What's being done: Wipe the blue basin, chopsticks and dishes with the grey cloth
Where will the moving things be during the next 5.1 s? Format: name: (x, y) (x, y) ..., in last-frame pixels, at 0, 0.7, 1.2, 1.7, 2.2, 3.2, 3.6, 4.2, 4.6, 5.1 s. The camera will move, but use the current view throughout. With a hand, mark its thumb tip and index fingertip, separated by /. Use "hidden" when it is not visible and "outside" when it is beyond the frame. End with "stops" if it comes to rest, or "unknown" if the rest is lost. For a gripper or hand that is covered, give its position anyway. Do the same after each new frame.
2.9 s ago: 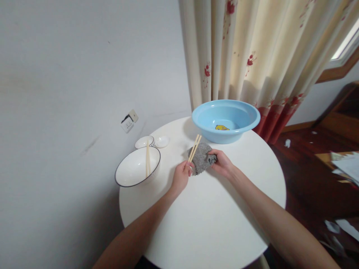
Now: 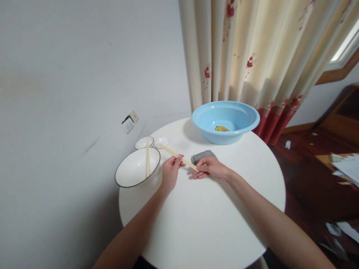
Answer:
left hand: (181, 157)/(183, 157) (183, 158)/(184, 158) (182, 158)/(184, 158) (180, 156)/(181, 160) (176, 155)/(177, 157) (176, 155)/(175, 155) (183, 159)/(178, 155) stops
right hand: (195, 169)/(198, 169) (192, 173)/(191, 177) (192, 174)/(191, 178) (189, 173)/(189, 176) (192, 171)/(192, 175) stops

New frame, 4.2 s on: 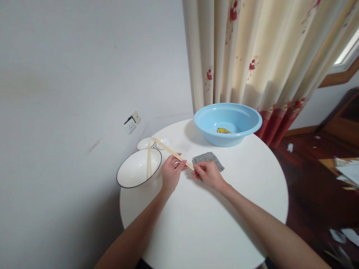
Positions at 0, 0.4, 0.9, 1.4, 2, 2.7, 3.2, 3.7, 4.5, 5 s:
pair of light wooden chopsticks: (176, 155) (177, 155) (177, 157) (177, 157) (177, 156) (224, 120) (213, 129) stops
left hand: (186, 160)/(181, 155) (186, 160)/(181, 156) (185, 160)/(181, 157) (187, 161)/(182, 157) (188, 163)/(183, 159) (188, 161)/(184, 156) (185, 159)/(183, 154) (183, 158)/(183, 155) (195, 170)/(199, 168) (202, 176)/(204, 166)
right hand: (194, 166)/(192, 174) (195, 167)/(192, 174) (193, 170)/(194, 175) (193, 170)/(194, 175) (194, 171)/(195, 177) (229, 123)/(231, 123) (212, 129)/(215, 129) unknown

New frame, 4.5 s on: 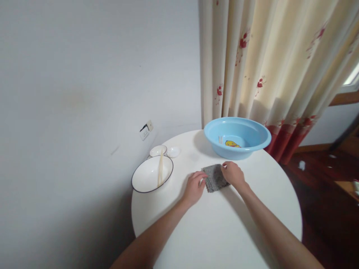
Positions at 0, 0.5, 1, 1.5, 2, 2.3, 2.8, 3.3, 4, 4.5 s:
pair of light wooden chopsticks: (160, 168) (160, 168) (160, 168) (160, 170) (180, 159) (198, 168) (198, 170) stops
left hand: (205, 180)/(209, 178) (211, 187)/(213, 177) (179, 165)/(180, 161) (167, 171)/(162, 172) (183, 157)/(183, 159) (201, 164)/(200, 167) (200, 167)/(200, 169) stops
right hand: (222, 167)/(222, 168) (215, 170)/(215, 174) (217, 170)/(216, 171) (218, 170)/(217, 172) (222, 169)/(222, 168) (206, 173)/(207, 181) (201, 184)/(204, 187) (201, 185)/(204, 188) (200, 187)/(204, 190) (199, 189)/(203, 191)

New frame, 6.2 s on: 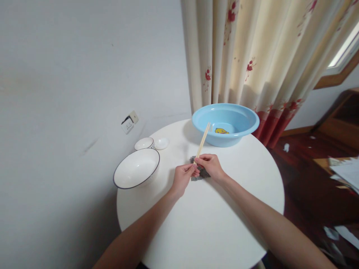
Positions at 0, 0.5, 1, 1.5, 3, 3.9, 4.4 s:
pair of light wooden chopsticks: (202, 144) (188, 138) (199, 145) (197, 142) (203, 144) (205, 146) (199, 144)
grey cloth: (202, 167) (203, 167) (201, 164) (202, 156) (195, 159) (201, 158) (194, 162)
left hand: (197, 165)/(199, 170) (188, 159)/(189, 160) (195, 163)/(196, 166) (194, 163)/(196, 166) (198, 165)/(200, 172) (198, 165)/(200, 169) (196, 164)/(197, 171)
right hand: (195, 159)/(196, 162) (206, 156)/(209, 160) (204, 158)/(205, 159) (211, 154)/(208, 152) (202, 152)/(200, 158) (203, 149)/(202, 154) (195, 158)/(197, 164)

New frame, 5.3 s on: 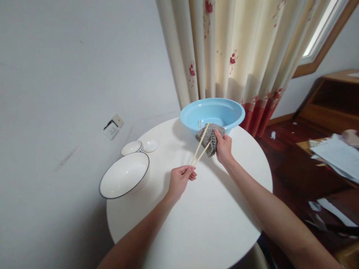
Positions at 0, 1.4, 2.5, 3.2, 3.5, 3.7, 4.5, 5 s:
pair of light wooden chopsticks: (202, 147) (190, 144) (192, 145) (197, 148) (200, 148) (200, 148) (189, 142) (200, 147)
grey cloth: (210, 139) (186, 161) (190, 158) (200, 147) (205, 143) (204, 144) (186, 161) (207, 142)
right hand: (216, 130)/(212, 133) (189, 152)/(190, 159) (191, 149)/(192, 154) (204, 138)/(202, 141) (209, 134)/(207, 136) (208, 135)/(205, 137) (187, 155)/(190, 161) (212, 133)/(210, 135)

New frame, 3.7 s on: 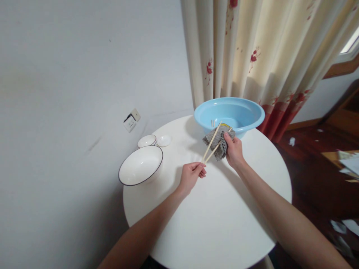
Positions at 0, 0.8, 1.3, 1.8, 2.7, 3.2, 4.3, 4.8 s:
pair of light wooden chopsticks: (214, 146) (203, 139) (214, 145) (212, 146) (207, 141) (214, 146) (204, 139) (207, 141)
grey cloth: (219, 142) (200, 158) (222, 140) (215, 145) (205, 154) (220, 142) (200, 159) (205, 155)
right hand: (225, 134)/(221, 135) (202, 152)/(203, 158) (228, 132)/(225, 134) (221, 136)/(216, 139) (207, 147)/(207, 152) (226, 134)/(222, 136) (201, 152)/(203, 159) (205, 147)/(206, 154)

